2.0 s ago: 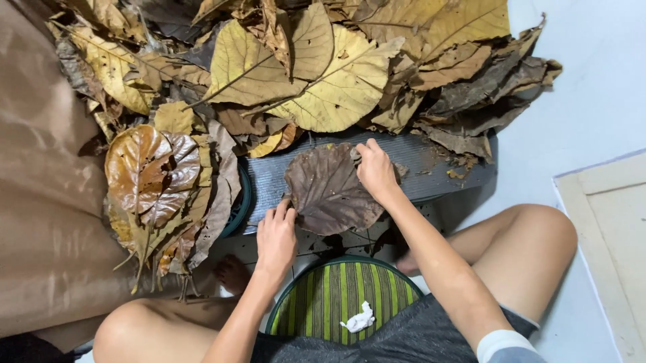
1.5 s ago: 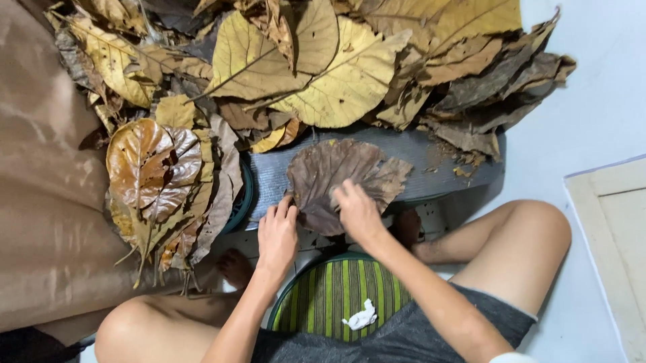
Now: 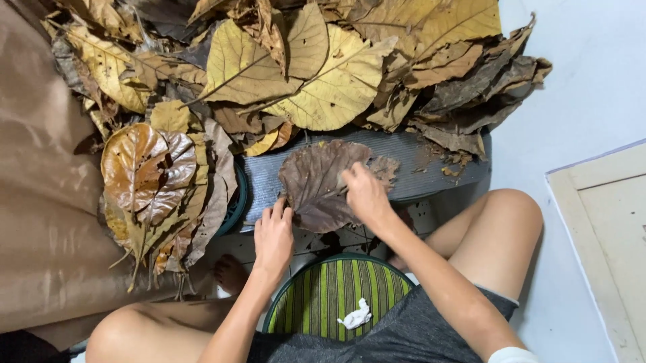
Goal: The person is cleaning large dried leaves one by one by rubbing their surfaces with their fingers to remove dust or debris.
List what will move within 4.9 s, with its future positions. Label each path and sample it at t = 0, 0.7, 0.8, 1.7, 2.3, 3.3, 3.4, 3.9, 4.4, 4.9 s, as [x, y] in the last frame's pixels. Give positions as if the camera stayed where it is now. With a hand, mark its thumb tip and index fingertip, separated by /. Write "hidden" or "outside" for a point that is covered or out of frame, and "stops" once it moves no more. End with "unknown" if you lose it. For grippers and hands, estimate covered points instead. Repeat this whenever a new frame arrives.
large brown leaf with tan underside: [331, 185] [335, 186] [335, 188] [336, 189] [367, 194] [329, 168] stops
small grey wiping cloth: [343, 179] [388, 158] [399, 159] [382, 184] [469, 163] [340, 199] [340, 198] [279, 196] [301, 206] [288, 204]
left hand: [289, 220]/[287, 219] [285, 232]/[289, 220] [287, 232]/[292, 222] [286, 227]/[281, 220] [291, 220]/[295, 221] [285, 205]/[291, 189] [286, 210]/[293, 195] [276, 225]/[279, 203] stops
right hand: [355, 185]/[348, 183] [401, 164]/[391, 157] [411, 169]/[399, 159] [395, 192]/[382, 182] [469, 158]/[471, 146] [358, 204]/[339, 196] [357, 203]/[339, 195] [295, 204]/[281, 198] [312, 207]/[306, 209] [297, 209]/[291, 208]

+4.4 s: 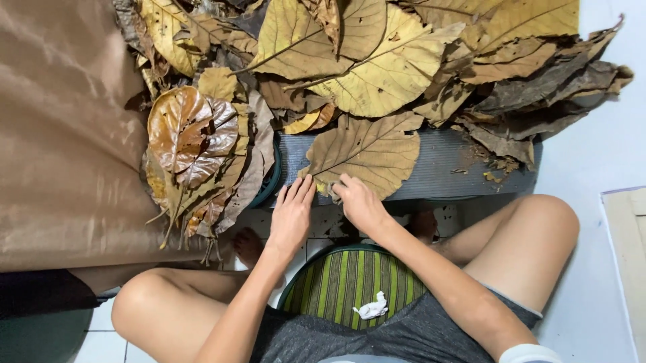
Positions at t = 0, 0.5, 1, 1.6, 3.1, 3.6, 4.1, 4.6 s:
large brown leaf with tan underside: [363, 154] [364, 155] [364, 156] [364, 159] [363, 163] [372, 171] [364, 173] [367, 167]
small grey wiping cloth: [335, 192] [322, 188] [320, 179] [352, 193] [373, 197] [338, 187] [391, 169] [355, 179]
right hand: [346, 194]/[339, 195] [331, 194]/[325, 192] [333, 183]/[323, 181] [361, 199]/[354, 197] [381, 205]/[371, 198] [354, 196]/[341, 186] [397, 177]/[389, 173] [367, 195]/[356, 183]

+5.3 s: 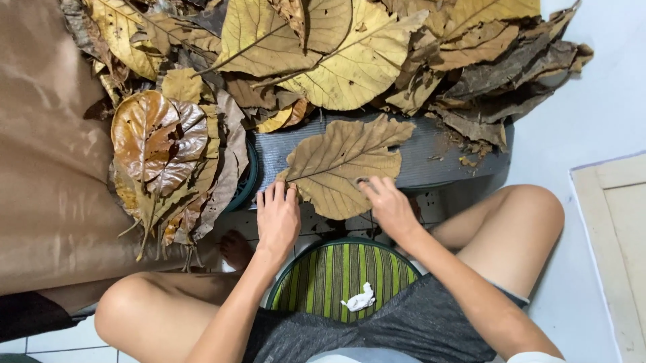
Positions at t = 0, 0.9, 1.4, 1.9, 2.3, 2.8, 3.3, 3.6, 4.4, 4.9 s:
large brown leaf with tan underside: [344, 164] [344, 166] [347, 165] [344, 168] [342, 168] [341, 176] [348, 178] [347, 169] [347, 174] [350, 177]
small grey wiping cloth: [362, 185] [375, 157] [331, 179] [398, 165] [350, 167] [387, 158] [290, 185] [290, 173] [300, 156] [305, 177]
right hand: [374, 196]/[363, 191] [378, 168]/[370, 163] [341, 187]/[331, 182] [404, 177]/[394, 170] [361, 176]/[351, 170] [389, 163]/[378, 149] [301, 194]/[290, 188] [301, 177]/[290, 173] [312, 159]/[300, 157] [319, 183]/[306, 178]

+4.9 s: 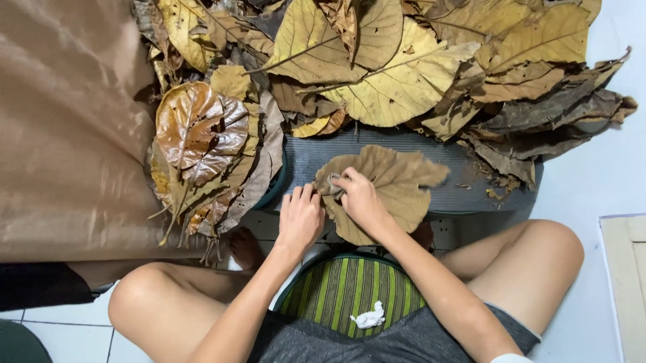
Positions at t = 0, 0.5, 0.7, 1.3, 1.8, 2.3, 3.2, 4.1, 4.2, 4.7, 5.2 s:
small grey wiping cloth: [334, 185] [344, 159] [342, 174] [358, 156] [354, 174] [371, 157] [370, 154] [389, 147] [382, 157] [396, 151] [373, 180]
left hand: [319, 209]/[316, 199] [317, 203]/[314, 200] [319, 207]/[326, 182] [320, 208]/[324, 186] [320, 210]/[324, 186] [320, 214]/[321, 191] [320, 213]/[322, 194] [325, 211]/[328, 195] stops
right hand: [347, 192]/[334, 185] [353, 163]/[345, 160] [352, 183]/[341, 178] [367, 164]/[358, 159] [360, 183]/[355, 180] [380, 168]/[373, 160] [381, 162]/[372, 158] [396, 156]/[388, 153] [388, 171]/[378, 167] [403, 160]/[395, 155] [380, 188]/[370, 182]

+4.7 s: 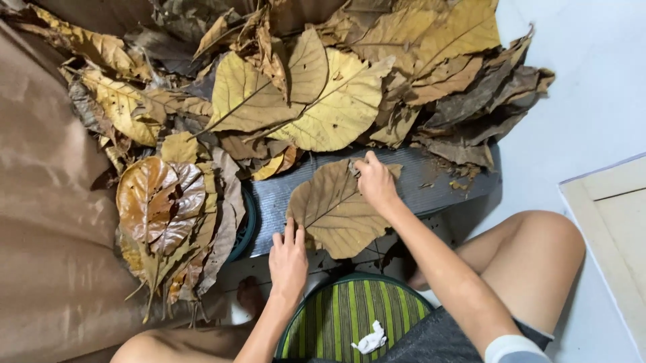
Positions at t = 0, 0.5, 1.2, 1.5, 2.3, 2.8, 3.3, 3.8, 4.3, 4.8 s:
large brown leaf with tan underside: [342, 206] [341, 201] [339, 203] [342, 199] [340, 203] [339, 202] [340, 202] [343, 201] [247, 212] [118, 209]
small grey wiping cloth: [355, 167] [336, 202] [356, 172] [343, 185] [360, 180] [348, 183] [373, 164] [411, 173] [425, 167] [411, 179]
left hand: [299, 243]/[299, 228] [292, 247]/[297, 226] [293, 248]/[297, 225] [294, 245]/[298, 225] [291, 249]/[295, 226] [295, 243]/[295, 229] [295, 245]/[295, 229] [289, 258]/[302, 243] [238, 263]/[232, 256] [121, 276]/[78, 275]
right hand: [364, 173]/[356, 170] [344, 208]/[334, 205] [367, 181]/[355, 179] [340, 188]/[343, 182] [357, 176]/[359, 171] [356, 192]/[345, 184] [378, 176]/[370, 171] [426, 178]/[408, 163] [437, 170]/[420, 157] [423, 181]/[407, 170]

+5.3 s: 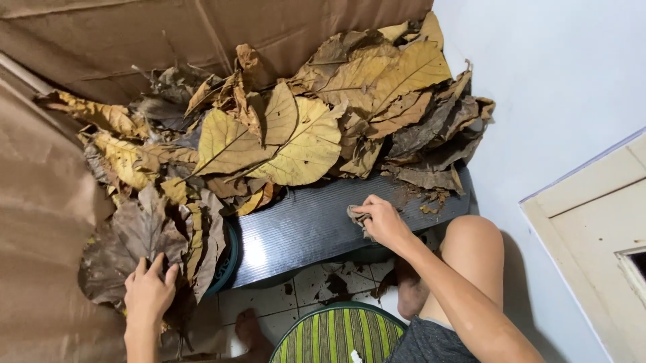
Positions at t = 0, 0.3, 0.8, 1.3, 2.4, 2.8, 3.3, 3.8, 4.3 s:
small grey wiping cloth: [358, 217] [351, 216] [343, 216] [347, 213] [380, 210] [323, 217] [296, 249] [283, 257] [302, 242]
small golden-yellow oval leaf: [412, 73] [412, 73] [410, 73] [400, 62] [329, 223] [324, 228] [335, 224] [334, 222] [330, 220]
left hand: [173, 264]/[159, 253] [171, 251]/[158, 236] [370, 124]/[370, 116] [367, 88]/[362, 91] [275, 265]/[274, 256] [284, 274]/[285, 261] [279, 278]/[281, 263] [279, 278]/[281, 266] [282, 287]/[279, 264]
right hand: [369, 217]/[354, 208] [363, 219]/[347, 211] [354, 221]/[341, 218] [358, 217]/[345, 215] [392, 213]/[376, 196] [338, 224]/[314, 212] [298, 263]/[292, 249] [291, 261]/[282, 258] [309, 245]/[306, 246]

